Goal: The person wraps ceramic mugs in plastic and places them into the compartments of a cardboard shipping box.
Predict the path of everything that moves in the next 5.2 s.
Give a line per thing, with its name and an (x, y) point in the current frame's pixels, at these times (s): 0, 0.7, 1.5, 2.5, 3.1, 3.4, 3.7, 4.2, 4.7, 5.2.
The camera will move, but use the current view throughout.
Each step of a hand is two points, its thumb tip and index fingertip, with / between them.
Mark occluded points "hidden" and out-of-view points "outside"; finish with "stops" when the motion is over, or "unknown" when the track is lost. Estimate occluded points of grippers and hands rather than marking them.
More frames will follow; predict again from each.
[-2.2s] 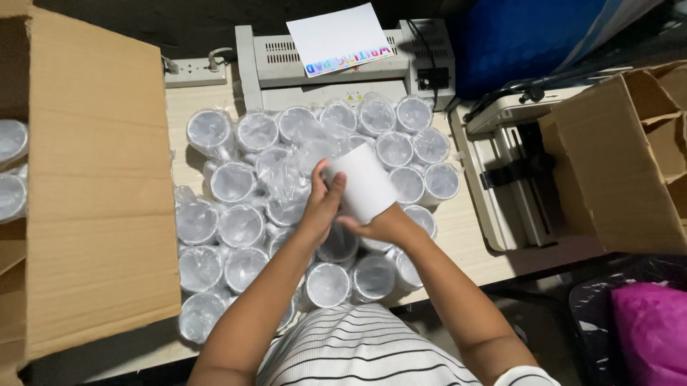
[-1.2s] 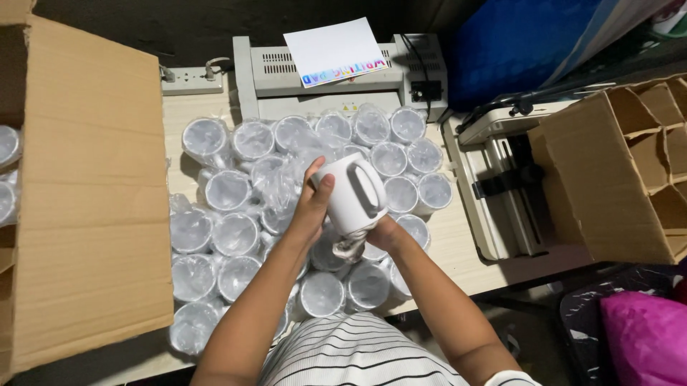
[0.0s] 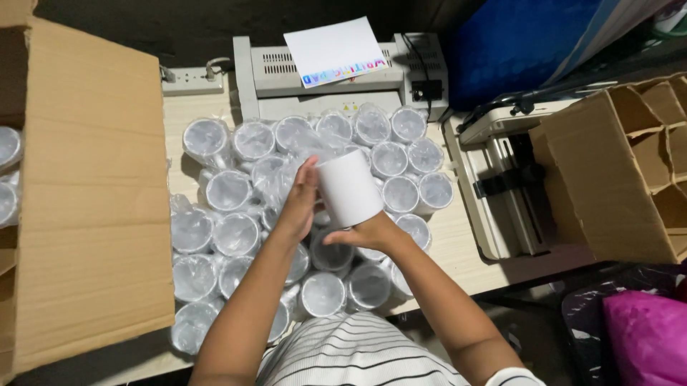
white ceramic mug: (349, 189) (348, 183) (323, 176) (353, 181) (354, 187) (356, 182) (342, 192) (343, 183) (332, 188) (343, 166)
striped cloth: hidden (345, 234) (397, 163) (348, 224) (353, 236) (355, 232) (356, 229) (358, 225) (379, 160) (374, 178)
left hand: (307, 170)/(317, 159) (331, 175)/(320, 162) (283, 165)/(318, 158) (311, 182)/(327, 165) (313, 185)/(329, 165) (319, 179)/(322, 169) (324, 184)/(328, 170) (328, 180)/(345, 172) (313, 176)/(329, 165) (326, 178)/(342, 174)
right hand: (328, 241)/(329, 195) (340, 215)/(338, 189) (383, 193)/(394, 171) (353, 194)/(342, 178) (348, 237)/(338, 198) (340, 213)/(338, 200) (328, 234)/(327, 201) (382, 166)/(350, 166) (363, 154)/(362, 170) (360, 208)/(360, 201)

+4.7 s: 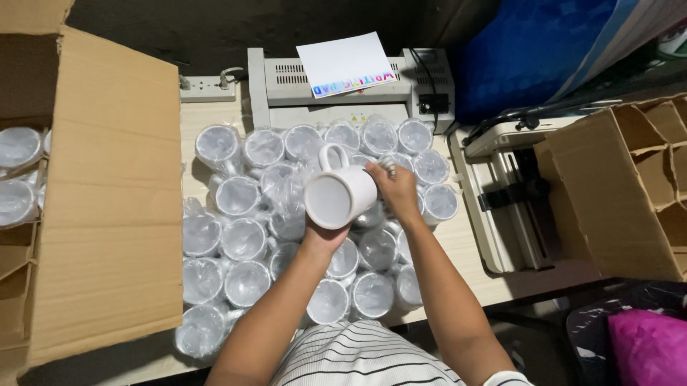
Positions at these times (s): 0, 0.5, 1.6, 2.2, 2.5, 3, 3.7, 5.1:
white ceramic mug: (339, 195) (350, 174) (342, 172) (355, 166) (366, 181) (359, 196) (339, 177) (368, 212)
striped cloth: (386, 168) (380, 187) (370, 162) (388, 176) (362, 220) (393, 160) (375, 175) (405, 211)
left hand: (321, 183)/(337, 173) (333, 185)/(348, 182) (333, 185)/(345, 188) (329, 181)/(348, 172) (323, 179)/(346, 176) (333, 186)/(363, 189) (356, 195)/(310, 162) (341, 205)/(369, 188)
right hand: (371, 163)/(369, 179) (366, 216)/(366, 209) (345, 198)/(352, 179) (383, 185)/(373, 173) (393, 161)/(372, 157) (391, 153)/(382, 158) (377, 178)/(369, 172) (404, 177)/(398, 182)

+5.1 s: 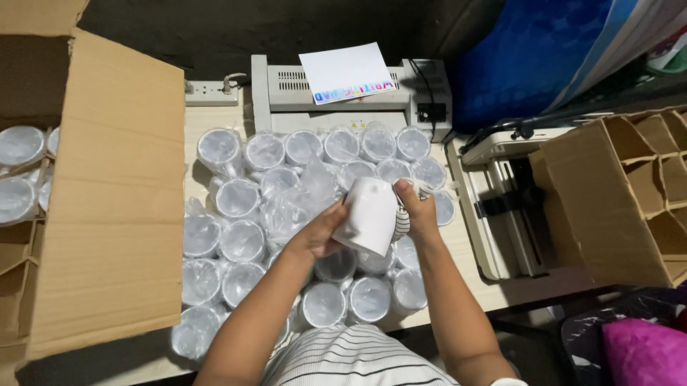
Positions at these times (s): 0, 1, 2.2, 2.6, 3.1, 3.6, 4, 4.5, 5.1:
white ceramic mug: (367, 216) (346, 185) (344, 196) (347, 196) (353, 204) (361, 205) (353, 204) (372, 223) (348, 215)
striped cloth: (404, 214) (372, 189) (374, 212) (339, 237) (362, 236) (349, 264) (364, 247) (395, 198) (404, 190)
left hand: (340, 208)/(368, 191) (315, 180)/(339, 185) (313, 181)/(335, 180) (321, 181)/(328, 176) (340, 190)/(319, 172) (329, 197)/(339, 163) (338, 197)/(352, 195) (340, 211)/(365, 214) (319, 216)/(350, 212)
right hand: (402, 181)/(397, 186) (349, 223)/(356, 215) (357, 245)/(349, 232) (355, 232)/(349, 219) (335, 268)/(335, 222) (405, 212)/(364, 195) (395, 184)/(358, 186) (423, 176)/(416, 180) (391, 183)/(392, 185)

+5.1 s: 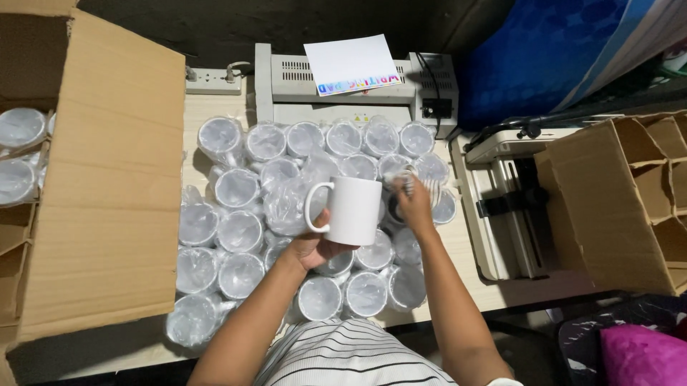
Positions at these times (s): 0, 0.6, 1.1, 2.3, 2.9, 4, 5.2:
white ceramic mug: (353, 211) (360, 192) (371, 190) (426, 212) (385, 239) (375, 219) (375, 203)
clear plastic bag: (296, 196) (296, 196) (296, 196) (319, 195) (348, 193) (352, 176) (368, 169)
left hand: (324, 211)/(355, 208) (365, 220)/(336, 175) (368, 220)/(371, 187) (348, 182)/(332, 185) (349, 201)/(369, 191) (338, 188)/(339, 185) (353, 216)/(336, 197)
right hand: (397, 181)/(398, 182) (404, 194)/(375, 208) (410, 195)/(390, 217) (415, 212)/(412, 196) (389, 222)/(386, 217) (395, 209)/(393, 206) (401, 209)/(398, 198)

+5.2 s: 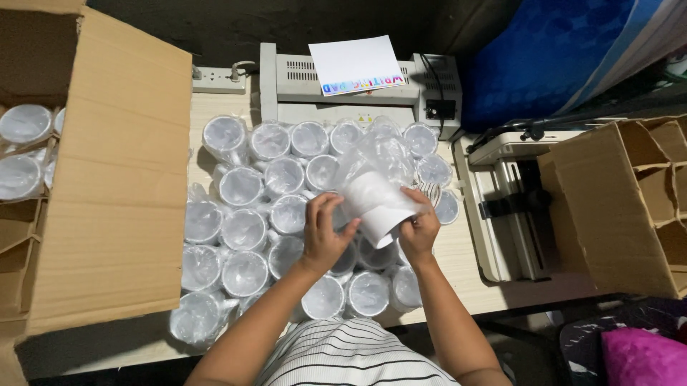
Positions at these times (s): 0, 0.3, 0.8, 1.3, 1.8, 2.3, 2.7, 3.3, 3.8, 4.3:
white ceramic mug: (378, 206) (382, 201) (385, 200) (362, 207) (351, 198) (350, 197) (349, 197) (346, 197) (349, 198) (350, 201)
clear plastic bag: (374, 172) (374, 180) (387, 205) (362, 207) (355, 197) (356, 197) (364, 197) (351, 195) (351, 194) (348, 201)
left hand: (356, 218)/(340, 199) (354, 218)/(350, 211) (400, 250)/(389, 226) (342, 191)/(339, 182) (340, 189)/(330, 174) (366, 222)/(358, 218) (361, 219)/(357, 220) (363, 215)/(358, 214) (366, 237)/(359, 215) (329, 217)/(330, 211)
right hand: (404, 212)/(401, 201) (407, 207)/(402, 203) (407, 209)/(415, 197) (371, 197)/(375, 197) (369, 177)/(370, 178) (380, 197)/(384, 210) (397, 182)/(393, 194) (373, 202)/(378, 212) (379, 210)/(380, 190) (361, 231)/(362, 211)

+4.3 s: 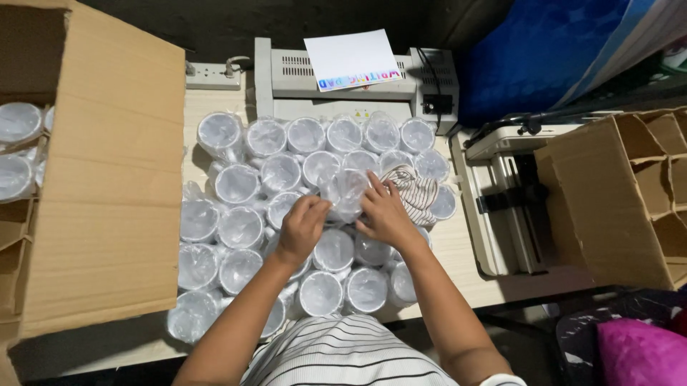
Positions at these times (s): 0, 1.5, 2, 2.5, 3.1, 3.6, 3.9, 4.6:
white ceramic mug: (348, 193) (350, 192) (348, 190) (353, 200) (361, 190) (243, 136) outside (67, 159)
clear plastic bag: (346, 193) (350, 192) (348, 190) (353, 200) (361, 190) (243, 136) outside (67, 159)
left hand: (327, 209)/(327, 203) (345, 203)/(342, 193) (346, 222)/(346, 206) (349, 228)/(340, 220) (369, 225)/(350, 215) (231, 199)/(216, 173) outside (13, 152)/(36, 153)
right hand: (359, 223)/(360, 203) (346, 210)/(350, 198) (355, 220)/(358, 209) (357, 192)/(359, 176) (356, 177)/(363, 172) (266, 106)/(266, 106) outside (73, 139)/(96, 127)

